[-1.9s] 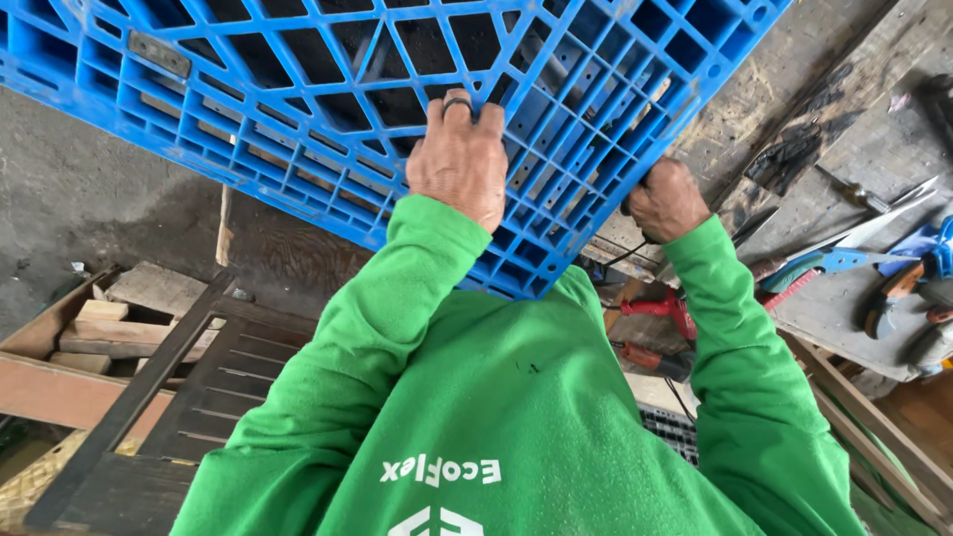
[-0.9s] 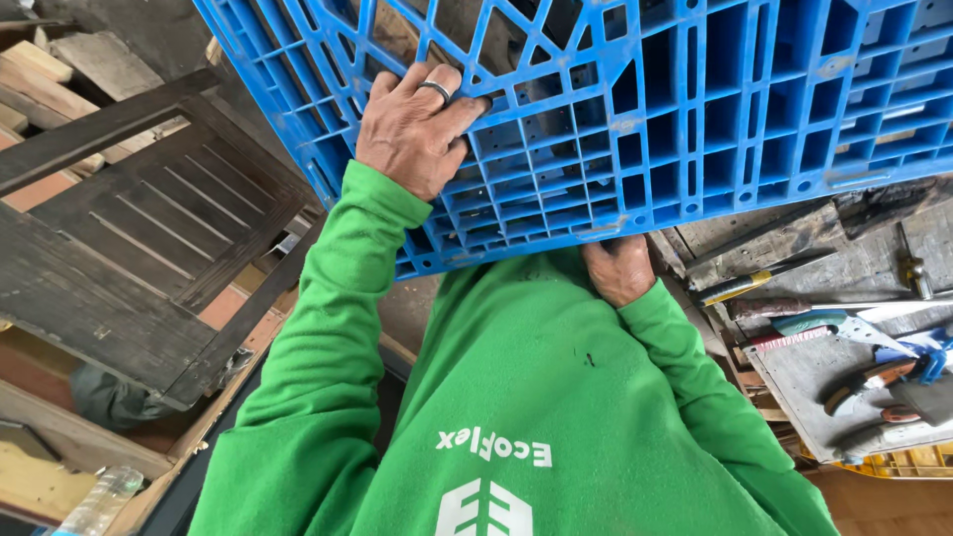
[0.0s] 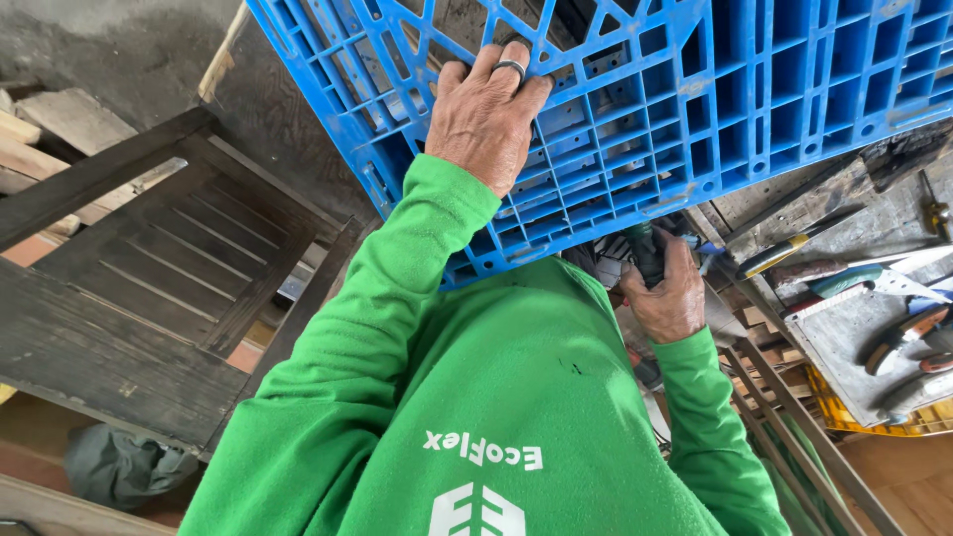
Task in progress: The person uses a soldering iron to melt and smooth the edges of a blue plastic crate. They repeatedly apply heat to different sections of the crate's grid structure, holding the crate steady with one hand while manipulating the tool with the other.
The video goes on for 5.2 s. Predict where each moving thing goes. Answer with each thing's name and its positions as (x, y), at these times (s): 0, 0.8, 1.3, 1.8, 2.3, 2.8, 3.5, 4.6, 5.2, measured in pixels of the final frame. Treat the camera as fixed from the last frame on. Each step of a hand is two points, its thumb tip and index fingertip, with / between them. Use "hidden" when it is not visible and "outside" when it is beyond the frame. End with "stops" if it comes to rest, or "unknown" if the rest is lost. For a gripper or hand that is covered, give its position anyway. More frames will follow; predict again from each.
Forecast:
blue plastic crate: (588, 104) (552, 71) (542, 70) (545, 65) (545, 61) (552, 66) (567, 87) (559, 76) (557, 81)
green-handled soldering iron: (643, 246) (633, 225) (628, 223) (637, 224) (633, 221) (636, 221) (629, 222) (639, 211) (614, 240)
left hand: (522, 112)/(543, 81) (529, 107)/(545, 67) (597, 58)/outside (597, 54)/(567, 33) (598, 53)/(571, 30) (600, 49)/(570, 28) (588, 42)/outside (553, 51)/(547, 17) (555, 47)/(549, 13)
right hand: (629, 262)/(655, 226) (618, 248)/(655, 197) (616, 248)/(653, 196) (625, 245)/(660, 196) (626, 246)/(660, 198) (629, 239)/(651, 197) (615, 240)/(626, 205) (632, 236)/(656, 196) (615, 228)/(596, 216)

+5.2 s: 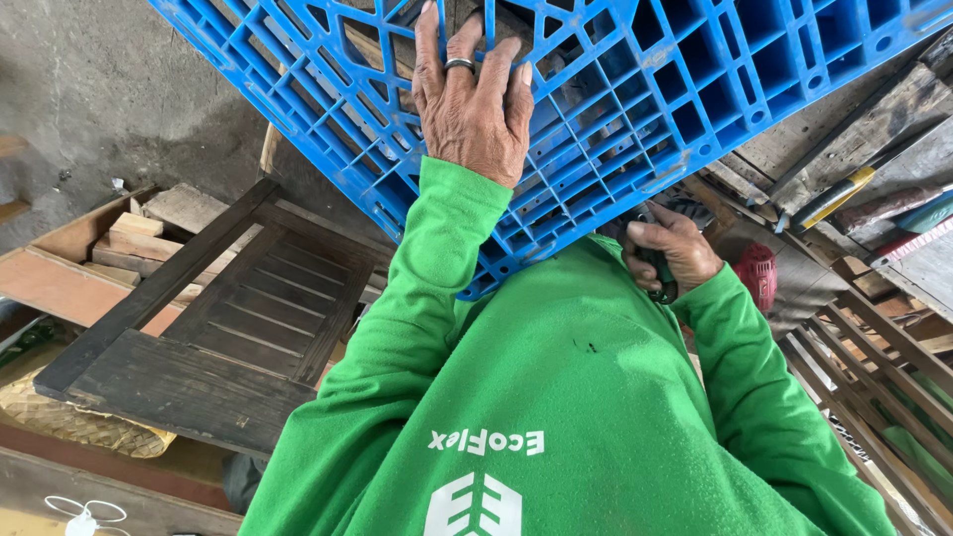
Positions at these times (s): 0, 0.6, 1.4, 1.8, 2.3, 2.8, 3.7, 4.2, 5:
blue plastic crate: (536, 101) (550, 107) (546, 142) (544, 142) (533, 132) (502, 129) (532, 130) (534, 132) (541, 133)
green-handled soldering iron: (640, 238) (678, 193) (653, 244) hidden hidden hidden hidden hidden hidden
left hand: (526, 72)/(514, 43) (575, 42)/(537, 15) (556, 92)/(509, 103) (551, 86)/(504, 92) (551, 89)/(501, 101) (559, 75)/(522, 81) (571, 72)/(519, 86) (570, 76)/(521, 91) (563, 77)/(519, 82)
right hand: (637, 227)/(620, 215) (661, 198)/(665, 170) (636, 247)/(634, 223) (620, 224)/(617, 216) (607, 224)/(604, 207) (617, 235)/(610, 212) (610, 232)/(607, 217) (607, 239)/(617, 218) (603, 232)/(606, 212)

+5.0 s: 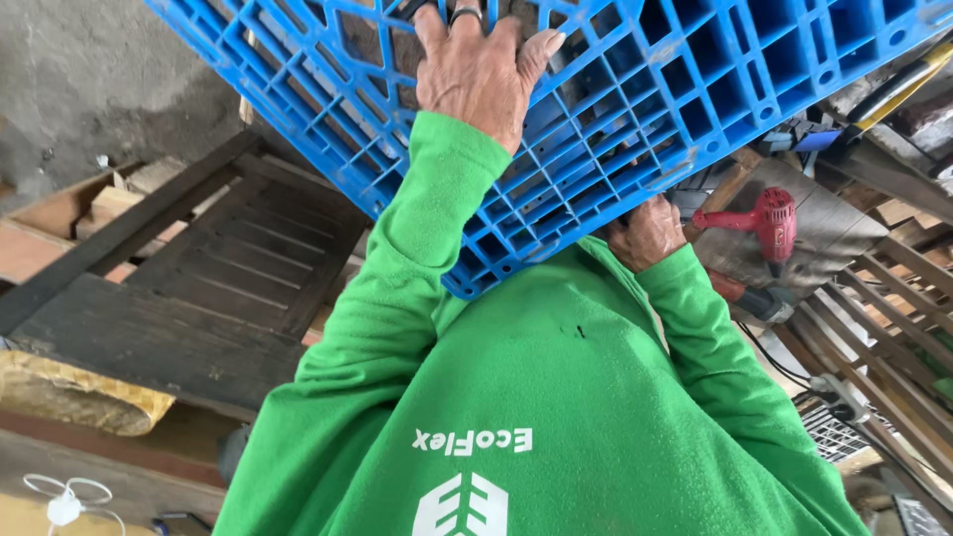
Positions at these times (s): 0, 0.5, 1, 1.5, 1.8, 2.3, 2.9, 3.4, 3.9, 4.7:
blue plastic crate: (536, 101) (560, 121) stops
green-handled soldering iron: hidden hidden hidden (619, 249) (612, 246) (615, 251) (616, 242) (614, 242) (628, 235) (626, 228)
left hand: (560, 36)/(510, 42) (604, 258)/(598, 235) (618, 247)/(604, 222) (606, 211)/(638, 210) (607, 202)/(639, 205) (610, 196)/(639, 198) stops
right hand: (604, 209)/(609, 187) (618, 203)/(617, 186) (628, 225)/(620, 213) (626, 221)/(630, 190) (627, 230)/(642, 187) (629, 232)/(642, 194) (648, 236)/(629, 213) (630, 223)/(657, 179) (648, 225)/(664, 184) (624, 231)/(659, 177)

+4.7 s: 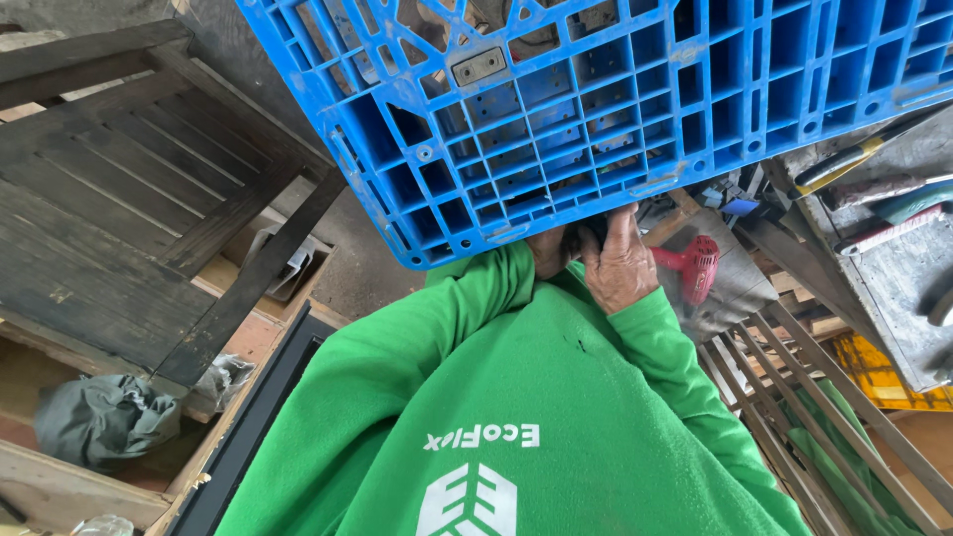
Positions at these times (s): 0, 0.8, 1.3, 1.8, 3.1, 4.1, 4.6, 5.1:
green-handled soldering iron: (590, 231) (610, 226) (608, 224) (606, 223) (607, 242) (619, 217) (613, 229) (621, 232)
left hand: (578, 198)/(596, 203) (587, 204)/(621, 210) (589, 205)/(612, 204) (592, 206)/(609, 209) (594, 223)/(613, 213) (599, 204)/(624, 207) (600, 207)/(609, 195) (609, 221)/(610, 212)
right hand: (586, 234)/(630, 188) (594, 252)/(625, 214) (601, 255)/(625, 209) (601, 256)/(623, 212) (597, 264)/(604, 223) (614, 259)/(609, 212) (594, 252)/(627, 201) (594, 240)/(631, 197)

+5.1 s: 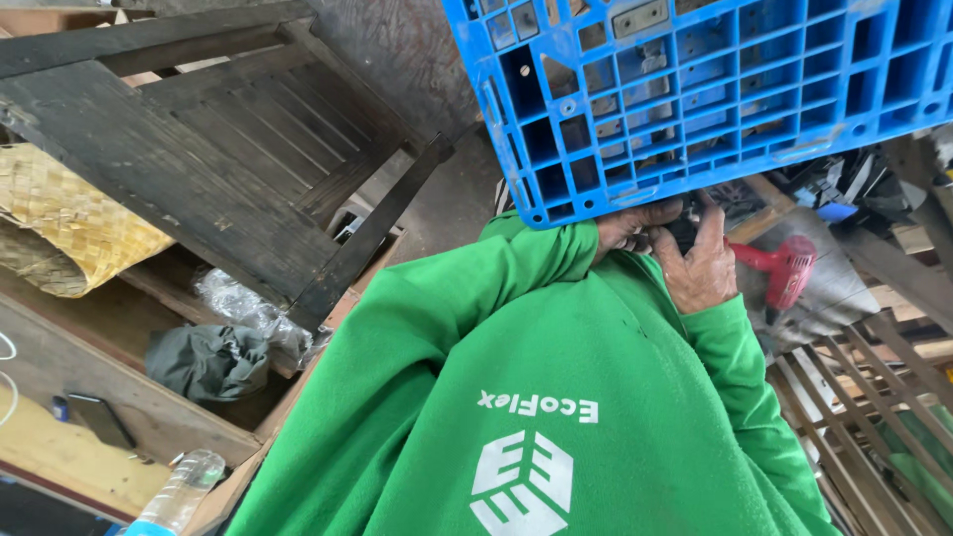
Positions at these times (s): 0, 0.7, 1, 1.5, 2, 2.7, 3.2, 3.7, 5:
blue plastic crate: (692, 86) (692, 86) (692, 86) (688, 86) (686, 85) (666, 87) (685, 86) (681, 81) (598, 80)
green-handled soldering iron: (685, 223) (680, 207) (676, 204) (678, 208) (679, 209) (709, 197) (696, 207) (708, 192) (753, 272)
left hand: (673, 212)/(674, 205) (544, 237)/(544, 222) (440, 83)/(446, 79) (483, 32)/(480, 68) (498, 67)/(460, 35) (494, 49)/(462, 18) (502, 48)/(474, 20) (502, 44)/(474, 13) (559, 37)/(519, 9)
right hand: (654, 230)/(700, 188) (660, 228)/(702, 183) (657, 222)/(702, 180) (656, 224)/(703, 180) (662, 230)/(710, 179) (699, 225)/(725, 174) (683, 234)/(723, 174) (703, 224)/(733, 160) (746, 325)/(791, 289)

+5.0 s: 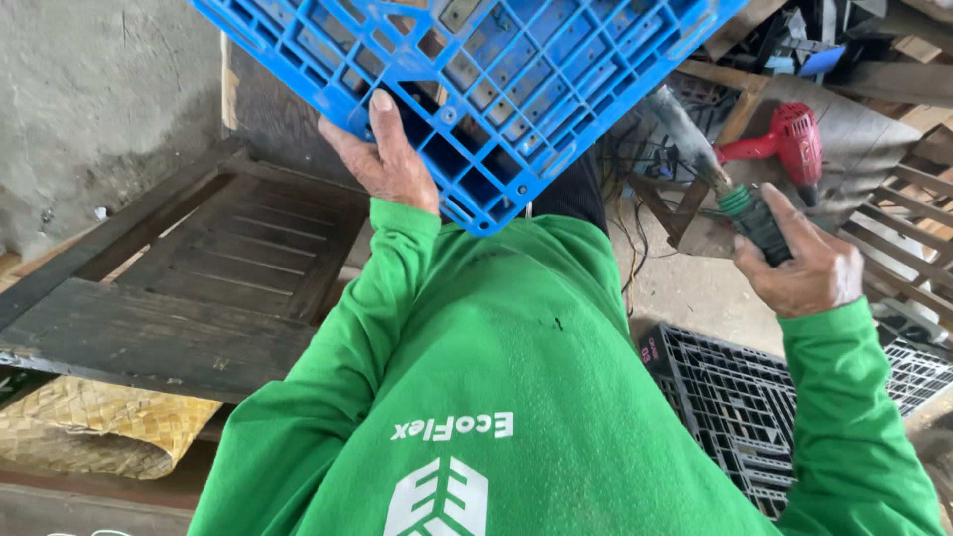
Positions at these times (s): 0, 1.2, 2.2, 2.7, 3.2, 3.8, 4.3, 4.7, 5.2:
blue plastic crate: (476, 82) (352, 40) (312, 85) stops
green-handled soldering iron: (721, 182) (769, 225) (617, 256) (592, 237) (593, 241) (594, 246) (614, 251) (648, 251) (720, 248)
red heat gun: (791, 143) (791, 143) (791, 143) (791, 143) (615, 128) (637, 110) (823, 155) (793, 161) (754, 170)
left hand: (375, 90)/(343, 81) (387, 111)/(346, 90) (549, 207)/(545, 208) (611, 140)/(608, 141) (616, 132)/(612, 135) (602, 141)/(594, 132) (771, 163)/(758, 157) unknown
right hand: (742, 239)/(769, 180) (757, 293)/(761, 266) (606, 269)/(600, 274) (587, 250)/(581, 252) (570, 258)/(561, 260) (589, 256)/(584, 259) (608, 267)/(605, 267) (644, 269)/(638, 270) (715, 282)/(696, 273)

